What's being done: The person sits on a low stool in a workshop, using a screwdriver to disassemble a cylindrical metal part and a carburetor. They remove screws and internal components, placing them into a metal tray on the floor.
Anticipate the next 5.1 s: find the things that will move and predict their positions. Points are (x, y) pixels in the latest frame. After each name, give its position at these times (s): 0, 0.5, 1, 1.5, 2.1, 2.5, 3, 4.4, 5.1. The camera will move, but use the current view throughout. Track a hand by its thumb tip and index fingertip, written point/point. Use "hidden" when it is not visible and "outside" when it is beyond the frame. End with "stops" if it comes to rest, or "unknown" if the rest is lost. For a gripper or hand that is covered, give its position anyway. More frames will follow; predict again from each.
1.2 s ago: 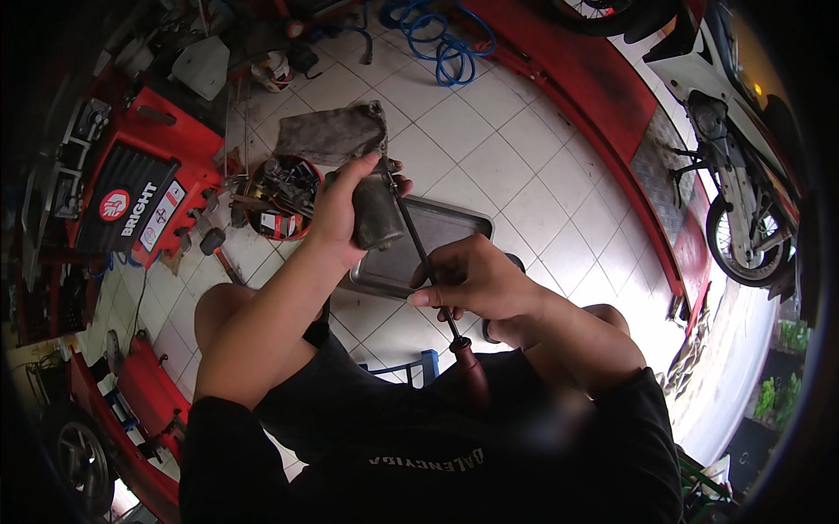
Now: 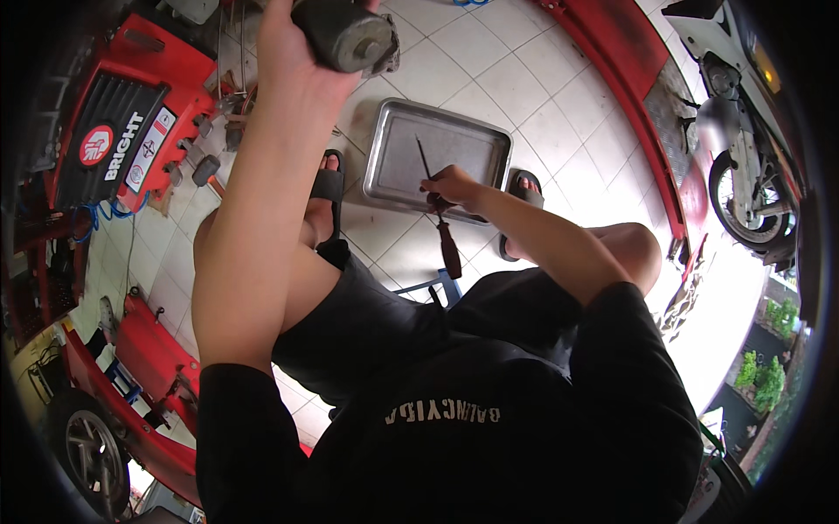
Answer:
cylindrical metal motor part: (343, 31) (265, 50) (264, 53) (306, 21) (341, 28) (374, 48) (381, 53) (382, 52) (417, 97)
long red-handled screwdriver: (438, 216) (410, 228) (404, 237) (448, 185) (515, 81) (529, 148) (508, 157) (493, 126) (452, 220)
left hand: outside outside outside outside outside outside/(379, 3) outside/(363, 7) (335, 2)/(363, 9) (414, 33)/(415, 52)
right hand: (419, 181)/(422, 193) (396, 205)/(392, 212) (387, 217)/(385, 224) (434, 138)/(422, 143) (526, 84)/(493, 84) (546, 156)/(501, 147) (530, 177)/(500, 173) (523, 169)/(510, 119) (455, 232)/(432, 239)

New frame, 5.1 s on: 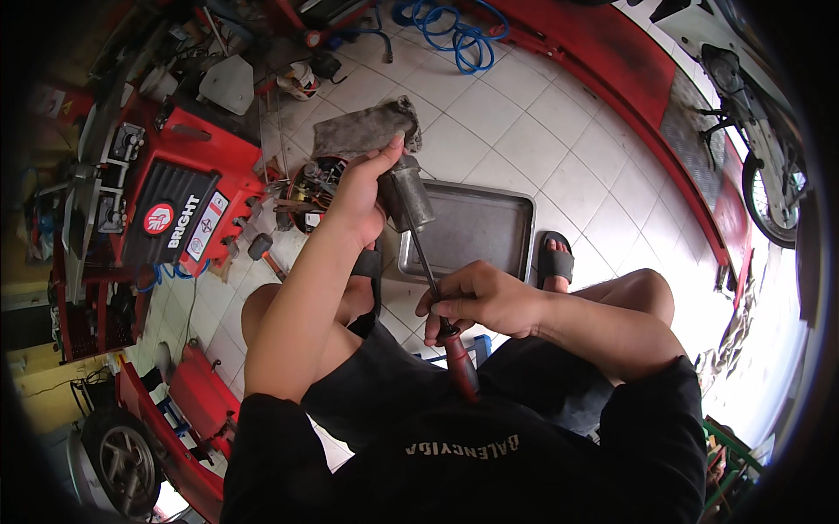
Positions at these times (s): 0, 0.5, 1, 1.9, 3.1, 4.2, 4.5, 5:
cylindrical metal motor part: (405, 193) (424, 211) (428, 212) (440, 226) (437, 230) (437, 224) (436, 219) (434, 217)
long red-handled screwdriver: (438, 299) (438, 304) (446, 311) (444, 309) (451, 310) (453, 311) (457, 310) (465, 316)
left hand: (392, 136)/(398, 151) (429, 153)/(428, 171) (425, 157)/(431, 173) (442, 169)/(449, 187) (438, 173)/(443, 192) (430, 165)/(439, 183) (427, 161)/(437, 182) (423, 157)/(435, 180)
right hand: (438, 309)/(423, 315) (435, 335)/(433, 323) (435, 322)/(431, 310) (434, 298)/(441, 310) (439, 327)/(439, 330) (445, 317)/(432, 308) stops

